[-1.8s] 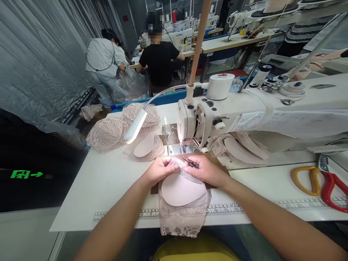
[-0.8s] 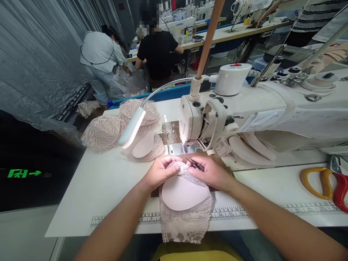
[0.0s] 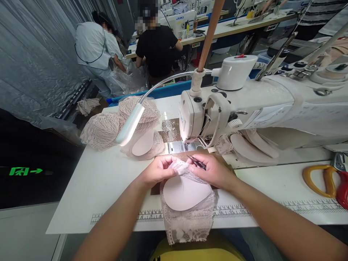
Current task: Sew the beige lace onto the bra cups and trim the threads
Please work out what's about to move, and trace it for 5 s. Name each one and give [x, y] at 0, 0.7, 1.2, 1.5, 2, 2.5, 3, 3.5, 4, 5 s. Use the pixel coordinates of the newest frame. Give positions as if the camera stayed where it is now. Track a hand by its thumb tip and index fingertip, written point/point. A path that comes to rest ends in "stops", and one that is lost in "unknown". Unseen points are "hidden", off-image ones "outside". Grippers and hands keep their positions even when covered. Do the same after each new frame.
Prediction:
small black thread snips: [198, 163] [197, 169] [195, 186] [195, 190] [195, 196] [200, 171] [200, 161] [199, 162] [196, 164] [196, 167]
left hand: [181, 173]/[180, 168] [183, 173]/[186, 160] [176, 166]/[169, 176] [176, 166]/[165, 178] [172, 165]/[164, 179] [176, 169]/[169, 170] [179, 168]/[177, 157] [171, 168]/[162, 175] [182, 164]/[187, 171] [188, 171]/[179, 180]
right hand: [189, 167]/[190, 169] [189, 168]/[192, 175] [193, 176]/[190, 181] unknown

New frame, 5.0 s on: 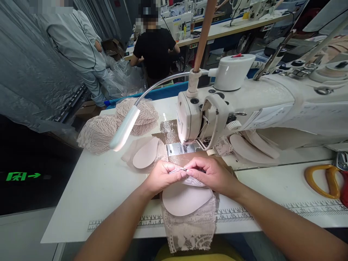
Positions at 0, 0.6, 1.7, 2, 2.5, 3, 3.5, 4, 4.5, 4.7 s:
beige lace bra with two padded cups: [184, 195] [185, 197] [185, 196] [184, 187] [182, 179] [186, 182] [183, 179] [175, 175] [173, 174] [173, 173]
left hand: [187, 174]/[178, 183] [186, 174]/[170, 181] [181, 170]/[184, 165] [179, 160]/[177, 154] [183, 153]/[179, 158] [185, 168]/[188, 162] [184, 167]/[185, 152] [175, 161]/[185, 156] [186, 171]/[187, 158] [183, 167]/[186, 156]
right hand: [187, 170]/[185, 174] [187, 171]/[183, 172] [192, 171]/[195, 170] [197, 171]/[200, 172] [195, 165]/[188, 158] [196, 165]/[187, 158] [196, 162]/[187, 155] [197, 161]/[188, 156] [198, 165]/[187, 160] [197, 164]/[187, 158]

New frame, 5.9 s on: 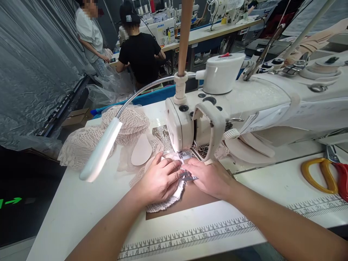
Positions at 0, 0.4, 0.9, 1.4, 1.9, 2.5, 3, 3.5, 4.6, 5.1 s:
beige lace bra with two padded cups: [169, 185] [169, 185] [168, 186] [167, 186] [167, 183] [165, 174] [166, 212] [185, 191] [190, 222] [191, 228]
small black thread snips: [189, 177] [189, 175] [195, 171] [193, 177] [192, 176] [185, 190] [196, 206] hidden [182, 171] [182, 178]
left hand: [180, 182]/[186, 173] [179, 179]/[184, 168] [180, 182]/[185, 174] [178, 180]/[182, 175] [178, 183]/[181, 174] [179, 196]/[175, 186] [173, 210]/[171, 202] [147, 173]/[144, 157] [160, 189]/[160, 180] [169, 186]/[163, 184]
right hand: [194, 175]/[184, 171] [194, 171]/[183, 165] [197, 168]/[184, 164] [198, 173]/[185, 172] [195, 173]/[182, 172] [192, 187]/[180, 186] [199, 199]/[190, 210] unknown

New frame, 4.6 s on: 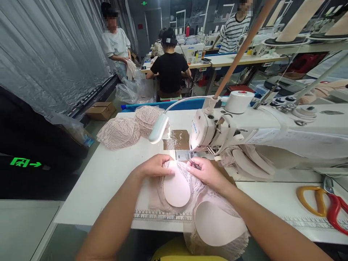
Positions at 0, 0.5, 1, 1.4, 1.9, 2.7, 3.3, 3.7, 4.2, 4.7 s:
small black thread snips: [195, 165] [195, 169] [190, 164] [193, 168] [191, 169] [186, 166] [193, 168] [190, 167] [190, 170] hidden
left hand: [176, 172]/[175, 168] [184, 171]/[179, 170] [185, 165]/[183, 169] [186, 168]/[186, 171] [188, 172]/[180, 177] [189, 175]/[186, 177] [180, 173]/[178, 168] [185, 170]/[182, 174] [187, 174]/[178, 178] [181, 183]/[176, 177]
right hand: [187, 167]/[191, 171] [186, 166]/[191, 175] [193, 164]/[186, 160] [189, 169]/[186, 167] [188, 170]/[186, 172] [186, 171]/[185, 166] [186, 170]/[188, 173] [190, 167]/[186, 167] [188, 169]/[186, 173] [231, 219]/[238, 217]

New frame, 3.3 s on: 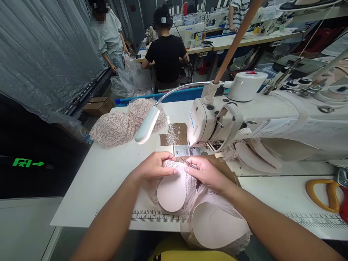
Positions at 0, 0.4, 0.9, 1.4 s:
left hand: [177, 171]/[175, 165] [182, 168]/[180, 172] [184, 172]/[174, 177] [178, 182]/[173, 175]
right hand: [183, 167]/[186, 170] [188, 165]/[184, 164] [185, 167]/[183, 170] [233, 218]/[241, 216]

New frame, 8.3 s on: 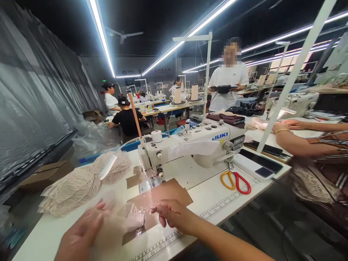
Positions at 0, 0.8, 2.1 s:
beige lace bra with two padded cups: hidden [123, 245] [134, 235]
small black thread snips: [141, 229] [122, 225] [194, 186]
right hand: [158, 207]/[154, 222] [128, 221]/[130, 227] [153, 227]/[150, 218]

